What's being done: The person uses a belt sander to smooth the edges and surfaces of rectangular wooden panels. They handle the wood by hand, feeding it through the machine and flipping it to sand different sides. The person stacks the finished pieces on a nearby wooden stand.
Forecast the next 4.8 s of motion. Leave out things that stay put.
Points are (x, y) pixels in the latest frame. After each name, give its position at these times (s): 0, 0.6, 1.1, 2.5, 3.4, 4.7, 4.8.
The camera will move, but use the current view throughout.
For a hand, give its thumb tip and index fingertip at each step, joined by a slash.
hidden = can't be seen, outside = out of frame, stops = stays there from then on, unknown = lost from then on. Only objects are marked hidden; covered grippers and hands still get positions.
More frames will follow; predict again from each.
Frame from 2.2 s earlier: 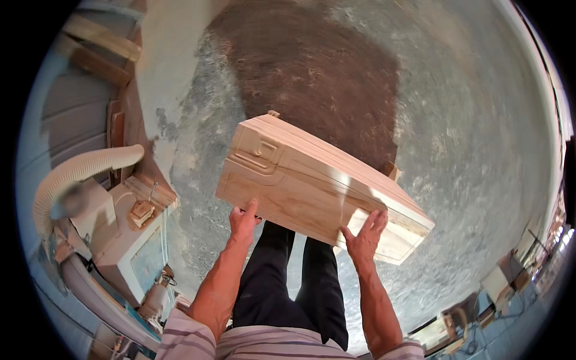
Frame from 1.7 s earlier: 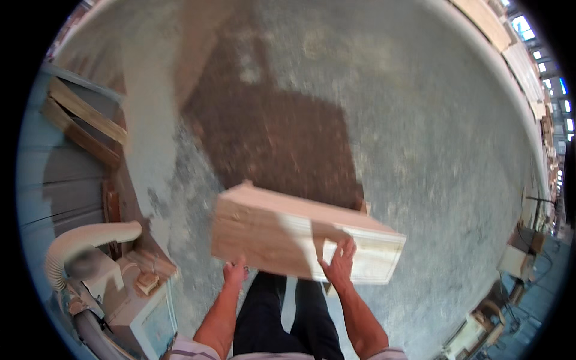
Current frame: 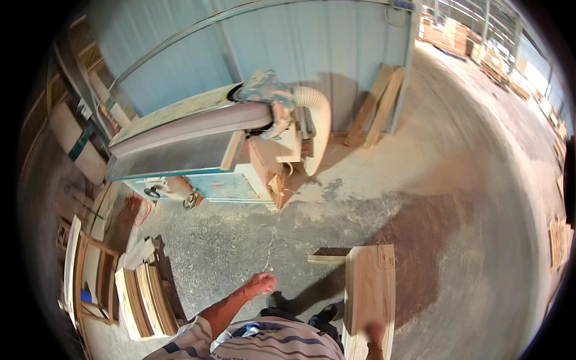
left hand: (274, 280)/(274, 281) (216, 297)/(219, 299) (203, 310)/(209, 310) (159, 303)/(162, 302) (124, 284)/(129, 287) (155, 308)/(159, 307) (153, 304)/(157, 303)
right hand: (371, 322)/(368, 323) (332, 300)/(329, 296) (310, 272)/(309, 266) (185, 221)/(189, 220) (119, 255)/(123, 259) (124, 261)/(128, 262) (126, 261)/(129, 262)

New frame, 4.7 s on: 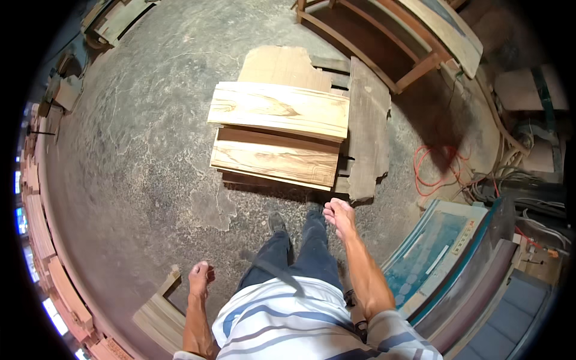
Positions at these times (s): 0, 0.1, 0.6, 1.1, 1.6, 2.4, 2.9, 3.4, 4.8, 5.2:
wooden panel with carved groove and dark grain: (275, 158) (275, 158) (275, 158) (280, 161) (277, 156) (186, 207) (176, 295) (181, 322) outside outside
left hand: (205, 264)/(208, 265) (208, 270)/(211, 271) (239, 306)/(241, 310) (248, 311)/(249, 314) (256, 297)/(259, 298) (215, 281)/(222, 278) (190, 301)/(183, 284) (199, 351)/(188, 338) outside outside
right hand: (333, 201)/(330, 201) (337, 193)/(334, 193) (334, 175)/(339, 177) (332, 169)/(336, 173) (328, 168)/(326, 166) (225, 185)/(229, 180) (179, 297)/(179, 283) (124, 250)/(124, 233) (147, 341)/(146, 332) outside

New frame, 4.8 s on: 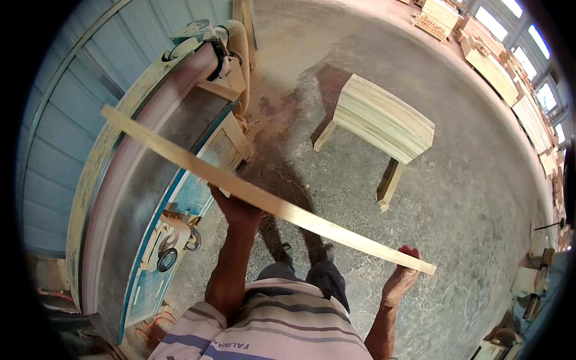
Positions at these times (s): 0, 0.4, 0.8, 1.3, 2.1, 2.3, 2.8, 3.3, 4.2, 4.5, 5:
wooden panel with carved groove and dark grain: (275, 206) (272, 215) (233, 230) (184, 235) (163, 208) (162, 200) (167, 198) (159, 197) (153, 205) (150, 210) (162, 180)
left hand: (216, 184)/(239, 179) (174, 235)/(187, 213) (179, 286)/(186, 263) (172, 286)/(174, 274) (157, 246)/(163, 239) (156, 238)/(172, 234) (152, 290)/(156, 303) (145, 273)/(146, 285) (133, 285)/(134, 291) (132, 288)/(134, 296) (138, 263)/(138, 274)
right hand: (414, 271)/(416, 248) (398, 190)/(380, 186) (347, 159)/(334, 170) (237, 144)/(237, 152) (218, 144)/(223, 140) (213, 138)/(217, 134) (217, 136)/(218, 134) (207, 127)/(214, 125) (180, 150)/(183, 146) (173, 155)/(179, 152) (203, 117)/(208, 118)

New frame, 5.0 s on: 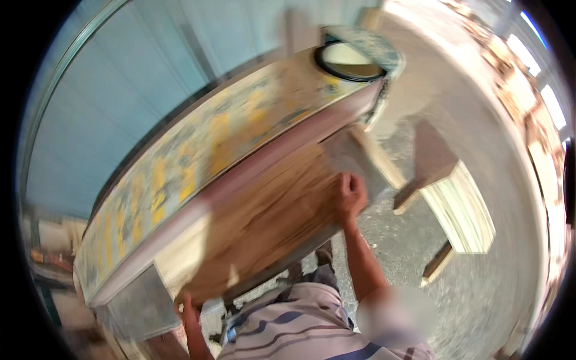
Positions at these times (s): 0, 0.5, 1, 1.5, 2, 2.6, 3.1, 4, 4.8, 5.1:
wooden panel with carved groove and dark grain: (255, 225) (249, 232) (237, 238) (256, 228) (255, 232) (256, 229) (258, 229) (253, 267) (250, 241) (253, 243)
left hand: (185, 295)/(177, 298) (188, 298)/(180, 300) (170, 302)/(163, 303) (191, 294)/(184, 297) (194, 295)/(183, 300) (188, 300)/(179, 302) (202, 290)/(189, 294) (182, 322)/(184, 325) (148, 300)/(150, 290) (154, 301)/(156, 290)
right hand: (344, 176)/(347, 177) (347, 175)/(344, 177) (316, 197)/(323, 194) (353, 168)/(356, 170) (356, 174)/(353, 170) (348, 174)/(346, 174) (367, 158)/(365, 162) (340, 217)/(346, 208) (363, 179)/(356, 171) (371, 172)/(362, 165)

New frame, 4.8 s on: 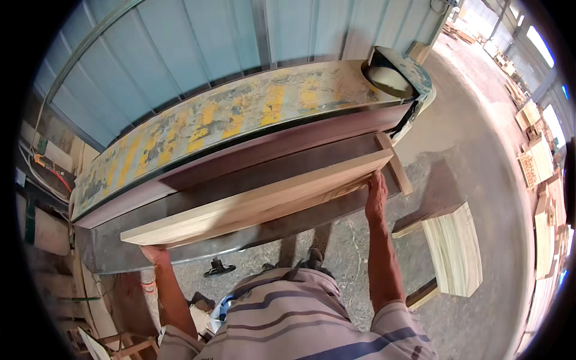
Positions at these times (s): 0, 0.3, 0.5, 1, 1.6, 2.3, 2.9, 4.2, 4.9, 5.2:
wooden panel with carved groove and dark grain: (263, 202) (266, 205) (253, 212) (238, 218) (235, 219) (266, 210) (265, 212) (266, 212) (272, 196) (252, 200)
left hand: (139, 237)/(144, 228) (144, 239)/(150, 230) (147, 243)/(152, 234) (129, 252)/(138, 240) (131, 240)/(139, 236) (130, 242)/(132, 236) (123, 251)/(131, 240) (179, 250)/(168, 251) (180, 242)/(171, 245) (161, 246)/(155, 248)
right hand: (377, 175)/(371, 170) (385, 170)/(378, 165) (396, 160)/(391, 148) (405, 153)/(395, 148) (220, 247)/(209, 223) (329, 204)/(330, 179) (368, 189)/(372, 172) (375, 191)/(380, 188) (365, 173)/(369, 173) (338, 181)/(345, 180)

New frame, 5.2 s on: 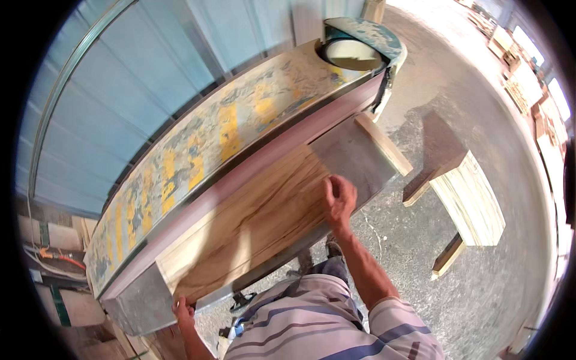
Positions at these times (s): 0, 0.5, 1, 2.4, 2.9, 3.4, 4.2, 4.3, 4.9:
wooden panel with carved groove and dark grain: (248, 227) (263, 218) (248, 223) (264, 260) (235, 270) (258, 241) (263, 247) (265, 242) (264, 241)
left hand: (181, 295)/(177, 296) (188, 289)/(185, 292) (181, 294)/(178, 296) (192, 323)/(194, 320) (157, 315)/(171, 315) (170, 311)/(161, 301) (183, 294)/(181, 293) (182, 286)/(178, 285) (202, 304)/(196, 305)
right hand: (328, 184)/(335, 180) (346, 168)/(354, 167) (329, 180)/(337, 177) (388, 180)/(387, 180) (391, 144)/(386, 137) (386, 150)/(377, 141) (357, 173)/(361, 178) (354, 172)/(359, 175) (370, 182)/(367, 178)

